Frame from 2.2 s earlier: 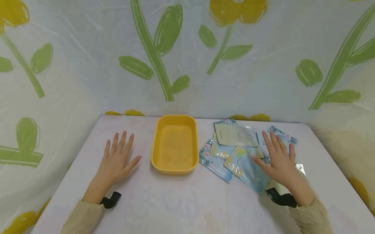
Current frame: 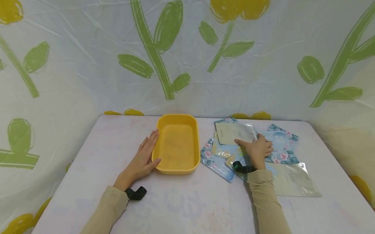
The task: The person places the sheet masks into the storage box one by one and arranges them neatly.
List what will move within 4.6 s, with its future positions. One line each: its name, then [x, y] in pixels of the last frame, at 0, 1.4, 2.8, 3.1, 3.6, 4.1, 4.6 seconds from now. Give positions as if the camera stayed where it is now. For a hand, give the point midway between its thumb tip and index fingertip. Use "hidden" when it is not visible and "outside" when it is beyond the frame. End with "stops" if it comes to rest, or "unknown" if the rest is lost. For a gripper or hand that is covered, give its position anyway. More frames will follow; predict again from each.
cream and silver sheet mask packet: [237, 134] [236, 134] [236, 130] [233, 131] [223, 133] [219, 129] [204, 131]
right hand: [255, 137] [251, 137] [258, 129] [256, 128] [245, 129] [237, 127] [223, 127]

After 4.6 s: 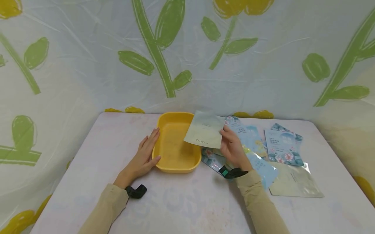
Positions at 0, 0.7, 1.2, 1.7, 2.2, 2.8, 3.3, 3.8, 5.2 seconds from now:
cream and silver sheet mask packet: [206, 129] [181, 140] [175, 140] [173, 142] [174, 144] [175, 147] stops
blue sheet mask packet with yellow flowers: [226, 148] [226, 148] [226, 148] [226, 148] [226, 148] [226, 148] [226, 148] [232, 147] [236, 140]
right hand: [224, 126] [197, 129] [189, 129] [188, 131] [192, 126] [218, 120] [239, 127] [234, 138] [247, 132]

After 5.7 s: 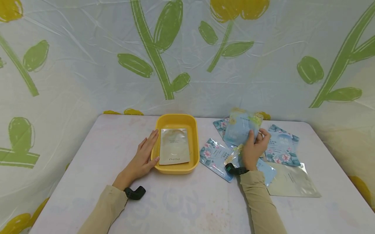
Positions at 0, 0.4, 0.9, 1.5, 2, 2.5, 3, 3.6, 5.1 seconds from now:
blue sheet mask packet with yellow flowers: [242, 127] [240, 127] [224, 127] [211, 130] [199, 133] [192, 135] [189, 135] [173, 143] [173, 143]
blue sheet mask packet with yellow flowers: [262, 170] [262, 170] [262, 170] [262, 170] [262, 170] [262, 170] [262, 170] [262, 170] [244, 169]
right hand: [262, 129] [256, 130] [242, 127] [228, 130] [218, 133] [210, 135] [208, 135] [207, 135] [251, 159]

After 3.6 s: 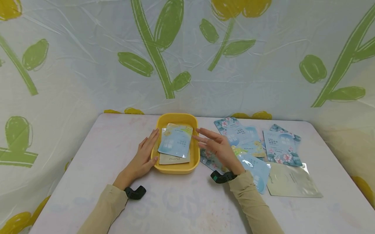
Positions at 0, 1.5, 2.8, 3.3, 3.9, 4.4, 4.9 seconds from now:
blue sheet mask packet with yellow flowers: [253, 168] [245, 168] [241, 146] [237, 133] [216, 125] [192, 127] [177, 133]
right hand: [208, 134] [252, 159] [259, 135] [255, 128] [238, 123] [215, 126] [198, 130]

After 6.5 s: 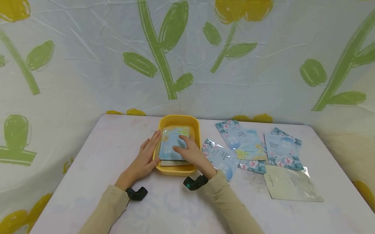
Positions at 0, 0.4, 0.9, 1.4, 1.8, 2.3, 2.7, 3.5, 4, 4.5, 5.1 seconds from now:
blue sheet mask packet with pink flowers: [220, 159] [220, 159] [220, 159] [220, 159] [220, 159] [221, 160] [221, 159] [219, 151] [220, 148] [218, 139] [219, 128]
right hand: [182, 141] [180, 145] [181, 140] [208, 129] [220, 137] [222, 149] [223, 151] [228, 144] [232, 138] [231, 130] [234, 123]

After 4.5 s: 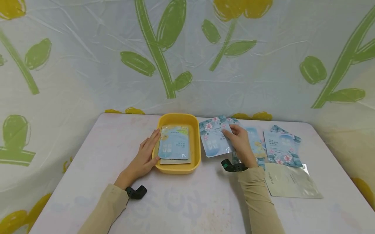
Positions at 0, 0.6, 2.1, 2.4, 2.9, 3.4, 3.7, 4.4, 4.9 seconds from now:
blue sheet mask packet with pink flowers: [216, 136] [217, 127] [173, 135] [172, 136] [173, 139] stops
right hand: [230, 128] [233, 121] [187, 130] [188, 130] [186, 133] [181, 141] [181, 140] [193, 126] [224, 120]

